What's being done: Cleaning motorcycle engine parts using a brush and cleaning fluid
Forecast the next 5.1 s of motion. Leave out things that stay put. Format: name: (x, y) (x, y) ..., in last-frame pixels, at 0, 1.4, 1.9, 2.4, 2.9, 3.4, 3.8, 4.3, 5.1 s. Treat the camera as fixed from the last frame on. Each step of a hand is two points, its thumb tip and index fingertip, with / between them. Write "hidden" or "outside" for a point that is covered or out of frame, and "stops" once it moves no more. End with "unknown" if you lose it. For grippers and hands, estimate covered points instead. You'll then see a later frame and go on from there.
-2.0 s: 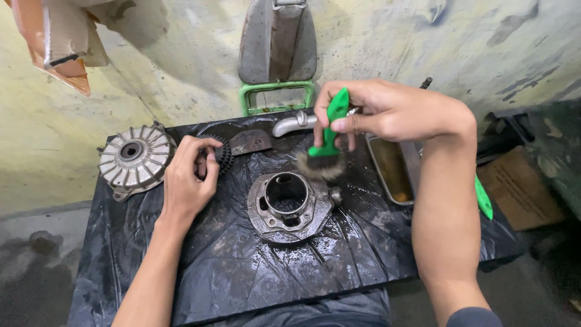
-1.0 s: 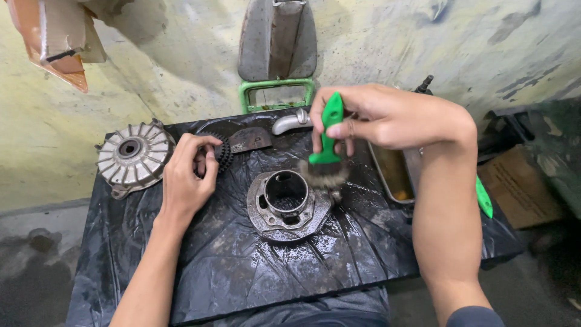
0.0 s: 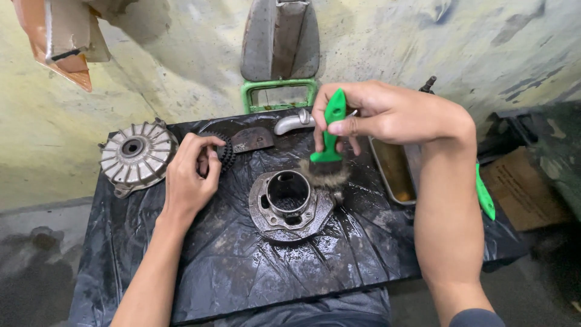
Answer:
green-handled brush with splayed bristles: (330, 144) (322, 136) (322, 146) (363, 182) (380, 184) (386, 216) (377, 202) (380, 160) (373, 174)
right hand: (330, 129)/(322, 130) (326, 124)/(316, 126) (324, 138)/(319, 145) (372, 163)/(365, 157) (400, 173)/(400, 165) (408, 210)/(407, 203) (400, 189)/(396, 184) (408, 145)/(408, 139) (393, 158)/(391, 155)

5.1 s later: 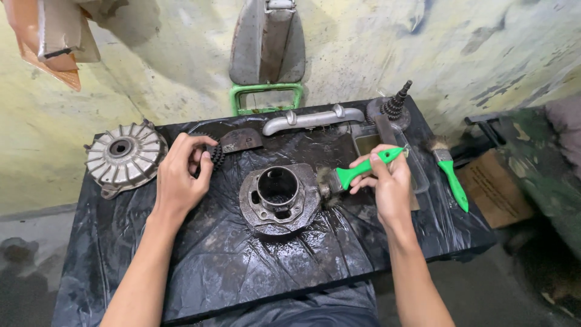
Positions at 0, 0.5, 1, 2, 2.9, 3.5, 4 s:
green-handled brush with splayed bristles: (358, 171) (375, 189) (372, 197) (350, 228) (326, 191) (354, 208) (355, 207)
right hand: (375, 156)/(374, 152) (401, 167)/(400, 162) (397, 176)/(395, 173) (381, 213)/(381, 213) (341, 208)/(338, 209) (397, 221)/(406, 213) (395, 213)/(407, 206)

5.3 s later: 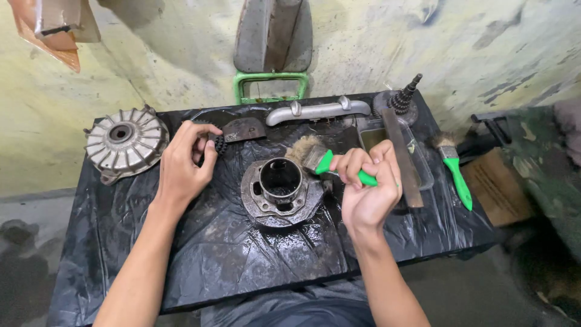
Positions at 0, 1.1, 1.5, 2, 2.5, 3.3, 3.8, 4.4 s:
green-handled brush with splayed bristles: (332, 164) (342, 236) (362, 173) (361, 217) (328, 150) (352, 170) (256, 144) (254, 207)
right hand: (363, 168)/(376, 164) (382, 242)/(392, 239) (399, 180)/(407, 175) (404, 225)/(410, 220) (352, 143)/(365, 140) (385, 167)/(396, 162) (253, 119)/(257, 115) (237, 198)/(249, 214)

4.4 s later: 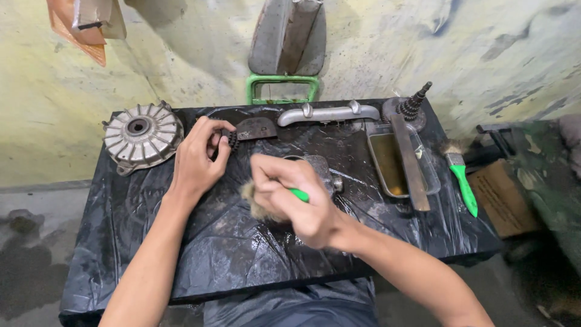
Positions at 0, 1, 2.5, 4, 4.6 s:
green-handled brush with splayed bristles: (275, 197) (290, 201) (278, 174) (349, 191) (374, 170)
right hand: (260, 188)/(271, 204) (294, 202)/(295, 194) (276, 169)/(289, 155) (352, 171)/(363, 161) (390, 145)/(403, 145)

